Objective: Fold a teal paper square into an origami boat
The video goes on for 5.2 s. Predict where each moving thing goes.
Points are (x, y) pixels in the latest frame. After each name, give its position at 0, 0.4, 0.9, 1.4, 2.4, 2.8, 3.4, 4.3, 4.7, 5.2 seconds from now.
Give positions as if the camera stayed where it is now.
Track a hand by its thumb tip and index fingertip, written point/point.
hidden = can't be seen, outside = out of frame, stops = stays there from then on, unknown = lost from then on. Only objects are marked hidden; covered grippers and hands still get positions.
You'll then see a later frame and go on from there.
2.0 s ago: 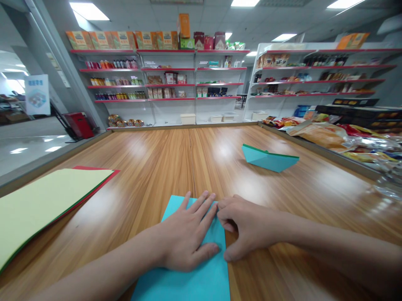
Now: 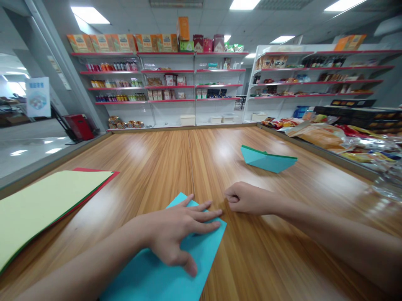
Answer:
teal paper sheet: (174, 251) (181, 224) (187, 217) (191, 226) (188, 238) (180, 239) (185, 245) (186, 245) (188, 242) (186, 236)
left hand: (203, 282)/(230, 226) (201, 203)/(195, 192) (211, 223)/(202, 190) (216, 264)/(212, 199) outside/(223, 225) (167, 295)/(212, 237) outside/(209, 229) outside/(210, 220) (214, 295)/(208, 210) (213, 262)/(201, 201)
right hand: (234, 206)/(241, 203) (221, 238)/(232, 236) (227, 250)/(236, 240) (228, 243)/(238, 237) (237, 232)/(248, 230) (236, 227)/(247, 228) (221, 199)/(218, 197) (222, 210)/(226, 218) (222, 218)/(224, 225) (223, 227)/(226, 234)

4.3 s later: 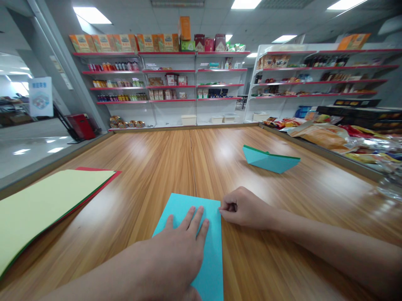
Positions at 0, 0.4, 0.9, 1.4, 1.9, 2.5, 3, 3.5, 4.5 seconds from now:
teal paper sheet: (188, 246) (190, 243) (187, 236) (184, 232) (182, 226) (163, 200) (191, 209) (202, 191) (206, 194)
left hand: outside/(212, 221) (217, 297)/(210, 211) (215, 264)/(203, 201) (212, 252)/(198, 197) (206, 236)/(192, 192) (185, 196)/(171, 177) (199, 210)/(202, 190) (181, 176)/(187, 173) (187, 187)/(196, 182)
right hand: (224, 211)/(228, 219) (224, 220)/(226, 227) (225, 228)/(228, 235) (224, 237)/(227, 242) (228, 246)/(229, 252) (227, 255)/(225, 260) (217, 205)/(211, 183) (213, 201)/(213, 178) (229, 222)/(210, 207)

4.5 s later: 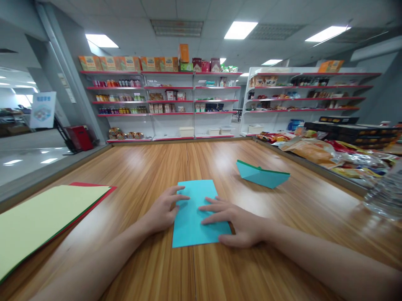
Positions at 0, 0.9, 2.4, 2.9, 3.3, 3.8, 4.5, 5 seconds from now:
teal paper sheet: (199, 212) (208, 194) (204, 200) (209, 198) (199, 212) (196, 204) (199, 202) (201, 202)
left hand: (181, 204)/(190, 199) (160, 181)/(171, 177) (183, 201)/(189, 198) (184, 199)/(183, 192) (185, 198)/(185, 188) (184, 196)/(184, 205) (183, 196)/(186, 197) (183, 195)/(186, 200)
right hand: (222, 242)/(203, 225) (218, 200)/(219, 195) (220, 194)/(216, 191) (221, 201)/(218, 189) (221, 227)/(199, 202) (214, 229)/(202, 198) (211, 210)/(206, 191) (214, 209)/(212, 183)

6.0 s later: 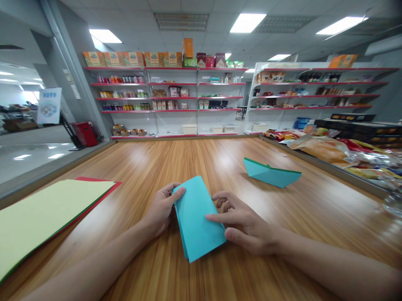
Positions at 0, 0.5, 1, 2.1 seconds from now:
teal paper sheet: (199, 217) (217, 211) (212, 200) (214, 208)
left hand: (186, 188)/(188, 189) (214, 233)/(219, 198) (199, 202)/(198, 185) (194, 192)/(191, 191)
right hand: (225, 235)/(208, 220) (218, 215)/(219, 182) (226, 193)/(228, 182) (225, 197)/(229, 203)

